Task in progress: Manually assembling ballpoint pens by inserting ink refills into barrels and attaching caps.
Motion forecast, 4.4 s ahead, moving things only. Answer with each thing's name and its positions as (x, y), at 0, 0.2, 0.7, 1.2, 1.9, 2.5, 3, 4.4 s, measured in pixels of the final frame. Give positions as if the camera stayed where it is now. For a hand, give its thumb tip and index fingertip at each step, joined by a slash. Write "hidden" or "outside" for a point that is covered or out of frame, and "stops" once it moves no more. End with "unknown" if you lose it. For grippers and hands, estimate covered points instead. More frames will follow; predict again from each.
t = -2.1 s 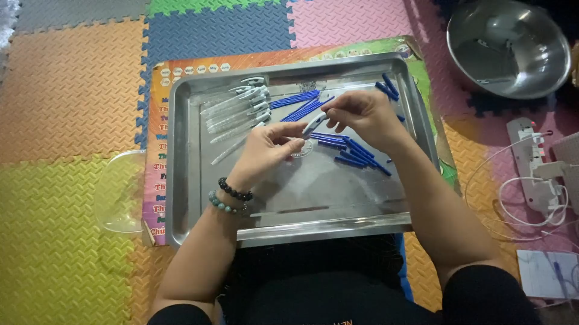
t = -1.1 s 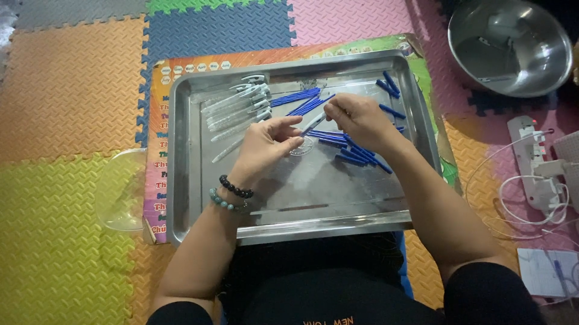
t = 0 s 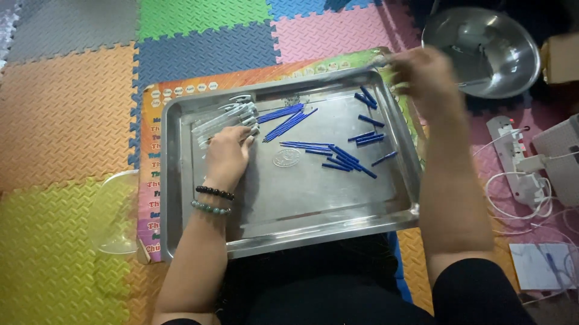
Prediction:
clear pen with pale grey clip: (373, 63) (449, 50) hidden hidden hidden hidden hidden hidden
clear pen barrel with pale grey clip: hidden hidden hidden (259, 145) (281, 147) (282, 146) (268, 141) (279, 141)
left hand: (248, 142)/(249, 131) (238, 148)/(239, 134) (234, 147)/(234, 139) (261, 140)/(257, 122) (282, 141)/(280, 120) (283, 141)/(284, 122) (268, 130)/(267, 114) (276, 142)/(283, 125)
right hand: (397, 56)/(398, 58) (472, 50)/(471, 50) (434, 37)/(438, 33) (310, 111)/(306, 109) (292, 118)/(292, 107) (292, 118)/(293, 114) (315, 119)/(315, 116) (294, 124)/(286, 116)

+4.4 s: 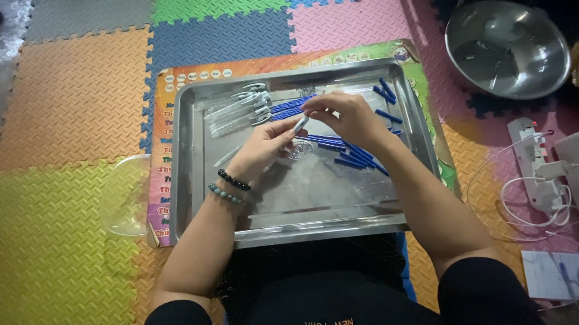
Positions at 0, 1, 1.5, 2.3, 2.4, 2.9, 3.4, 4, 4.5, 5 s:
clear pen barrel with pale grey clip: (295, 132) (288, 140) (288, 139) (292, 144) (292, 144) (297, 137) (297, 143) (294, 142) (294, 143) (296, 138)
left hand: (292, 132)/(300, 116) (286, 125)/(287, 103) (286, 125)/(287, 103) (296, 132)/(301, 115) (296, 132)/(301, 115) (297, 136)/(305, 122) (300, 134)/(307, 118) (299, 132)/(307, 117) (298, 132)/(307, 118) (299, 130)/(306, 113)
right hand: (311, 114)/(304, 106) (342, 128)/(340, 123) (335, 134)/(332, 128) (321, 116)/(313, 106) (320, 116)/(313, 106) (320, 123)/(315, 114) (327, 92)/(323, 88) (320, 102)/(315, 99) (315, 110)/(313, 112) (316, 102)/(314, 105)

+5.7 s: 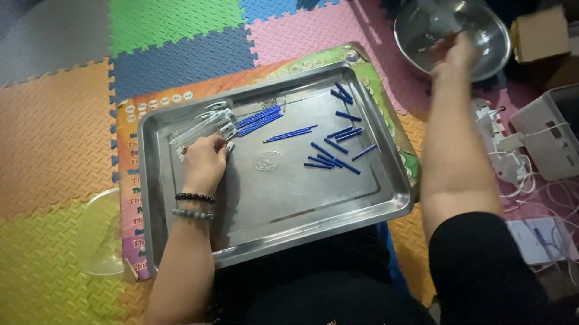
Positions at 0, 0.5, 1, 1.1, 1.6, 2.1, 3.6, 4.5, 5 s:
clear pen barrel with pale grey clip: hidden (226, 151) (247, 155) (253, 154) (257, 154) (257, 156) (245, 158) (246, 162) (252, 168)
thin blue ink refill: hidden hidden hidden hidden hidden hidden (282, 112) (280, 115) (280, 124)
left hand: (225, 149)/(223, 144) (229, 154)/(224, 148) (244, 136)/(244, 123) (249, 136)/(249, 123) (255, 139)/(255, 127) (257, 142)/(258, 130) (248, 134)/(250, 121) (255, 139)/(257, 127) (263, 146)/(266, 132)
right hand: (467, 30)/(456, 31) (303, 89)/(298, 85) (277, 115)/(279, 110) (265, 119)/(257, 102) (261, 121)/(261, 113) (261, 126)/(263, 120) (297, 106)/(293, 103) (299, 101)/(295, 97) (290, 107)/(287, 103)

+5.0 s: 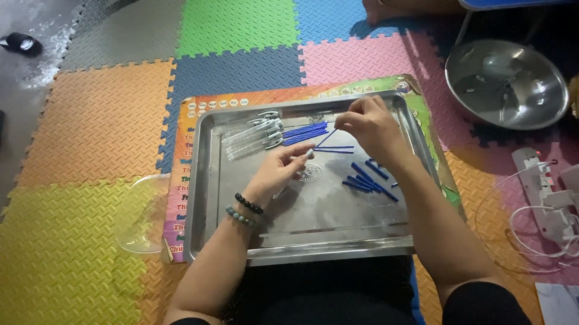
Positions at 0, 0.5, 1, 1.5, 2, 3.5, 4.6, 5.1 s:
clear pen barrel with pale grey clip: (294, 174) (296, 177) (296, 171) (295, 173) (295, 174) (302, 170) (306, 155) (310, 145)
left hand: (308, 156)/(312, 142) (309, 159)/(314, 147) (303, 150)/(306, 134) (303, 150)/(306, 137) (305, 152)/(308, 139) (308, 153)/(311, 147) (304, 153)/(308, 148) (294, 158)/(300, 149)
right hand: (340, 123)/(338, 118) (327, 137)/(325, 133) (366, 185)/(365, 164) (361, 161)/(359, 153) (355, 157)/(352, 149) (320, 130)/(326, 122) (321, 147)/(318, 146) (332, 131)/(329, 132)

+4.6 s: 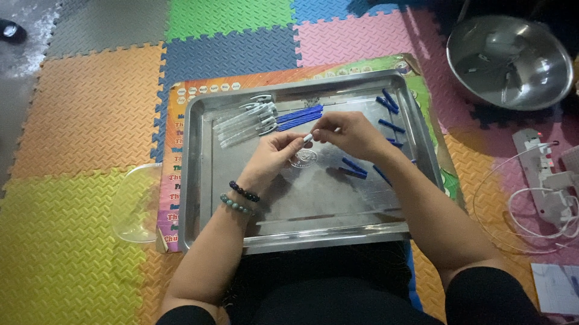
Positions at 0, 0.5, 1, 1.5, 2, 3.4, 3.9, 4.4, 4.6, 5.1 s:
clear pen barrel with pale grey clip: (303, 142) (307, 131) (309, 129) (311, 130) (313, 132) (375, 88) hidden hidden hidden hidden
left hand: (302, 139)/(306, 134) (291, 145)/(297, 135) (292, 143)/(298, 134) (293, 145)/(298, 136) (296, 146)/(300, 138) (286, 137)/(289, 124) (262, 141)/(262, 130) (260, 141)/(255, 132) (260, 141)/(255, 130) (305, 137)/(301, 120)
right hand: (319, 133)/(315, 131) (330, 116)/(327, 117) (331, 112)/(330, 118) (330, 109)/(332, 124) (331, 106)/(337, 129) (391, 73)/(389, 80) (375, 78)/(376, 74) (334, 109)/(336, 107) (336, 109)/(332, 101) (313, 112)/(311, 97)

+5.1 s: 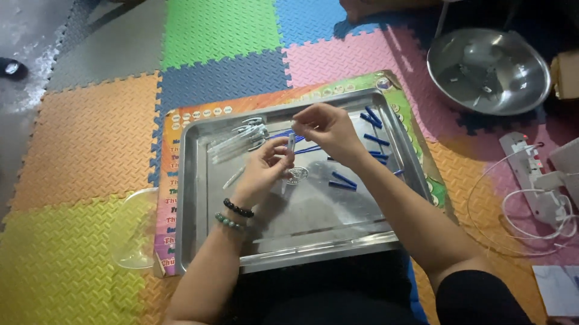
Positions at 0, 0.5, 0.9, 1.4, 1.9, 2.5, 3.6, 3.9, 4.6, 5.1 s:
clear pen barrel with pale grey clip: (289, 160) (290, 162) (290, 159) (285, 162) (281, 162) (274, 153) (289, 186) (289, 187) (290, 190) (297, 174)
left hand: (293, 155)/(289, 139) (296, 160)/(293, 142) (294, 160)/(291, 143) (287, 156)/(287, 137) (276, 151)/(280, 135) (273, 153)/(280, 137) (293, 177)/(298, 153) (292, 180)/(296, 159) (294, 181)/(297, 159) (301, 175)/(302, 153)
right hand: (299, 131)/(296, 117) (300, 132)/(300, 123) (297, 135)/(299, 127) (324, 135)/(322, 131) (329, 133)/(328, 128) (327, 117)/(325, 115) (345, 183)/(338, 172) (334, 166)/(331, 159) (318, 143)/(313, 140) (306, 147)/(305, 143)

